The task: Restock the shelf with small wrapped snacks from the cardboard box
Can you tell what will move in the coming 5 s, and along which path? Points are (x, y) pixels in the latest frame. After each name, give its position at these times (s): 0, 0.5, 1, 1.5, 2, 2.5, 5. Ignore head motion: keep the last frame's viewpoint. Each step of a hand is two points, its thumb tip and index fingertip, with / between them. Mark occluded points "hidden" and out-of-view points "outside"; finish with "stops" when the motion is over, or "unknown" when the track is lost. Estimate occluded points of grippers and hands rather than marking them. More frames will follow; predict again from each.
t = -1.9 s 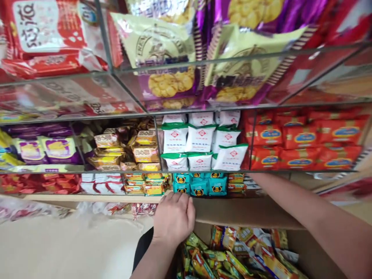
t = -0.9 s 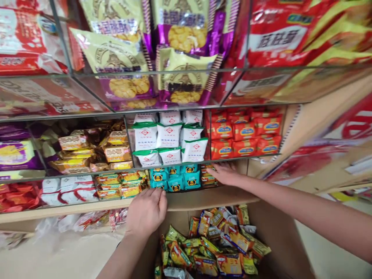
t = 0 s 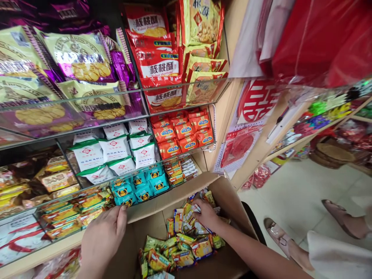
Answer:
white and yellow snack packet: (196, 208) (188, 219) (207, 227) (203, 229) hidden hidden hidden
yellow snack packet with green trim: hidden hidden (189, 211) (186, 208) (195, 212) (197, 228) hidden
left hand: (126, 209)/(122, 221) (157, 239)/(158, 223) (177, 222)/(174, 212) (183, 214)/(179, 205) (190, 216)/(192, 214) (186, 219)/(187, 228) (121, 207)/(120, 217)
right hand: (196, 215)/(192, 205) (193, 218)/(193, 214) (213, 229)/(208, 215) (213, 227)/(207, 214) (205, 220)/(204, 205) (208, 208)/(208, 220) unknown

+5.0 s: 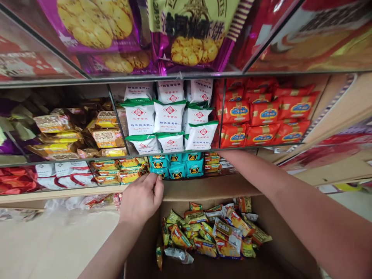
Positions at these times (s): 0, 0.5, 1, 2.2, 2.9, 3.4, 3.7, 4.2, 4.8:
orange snack packet with blue trim: hidden hidden hidden (212, 238) (219, 234) (241, 201) (238, 208) (238, 229) (237, 219)
left hand: (159, 179)/(156, 188) (159, 178)/(156, 187) (161, 187)/(163, 181) (212, 232)/(210, 244) (209, 235)/(209, 228) (151, 186)/(150, 184) (152, 189)/(150, 188) (153, 189)/(151, 190) (152, 189)/(151, 193)

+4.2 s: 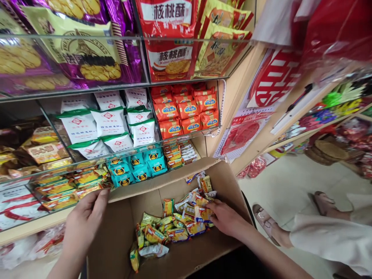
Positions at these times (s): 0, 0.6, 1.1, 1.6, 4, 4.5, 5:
orange snack packet with blue trim: (203, 211) (201, 203) hidden hidden hidden hidden hidden
yellow snack packet with green trim: (169, 207) (166, 202) (163, 219) (164, 222) hidden hidden hidden
left hand: (109, 194)/(109, 197) (107, 194)/(108, 200) (149, 216)/(150, 206) (141, 210)/(153, 213) (112, 193)/(113, 202) stops
right hand: (214, 215)/(206, 208) (158, 205)/(160, 203) (167, 221)/(171, 213) (176, 210)/(171, 211) unknown

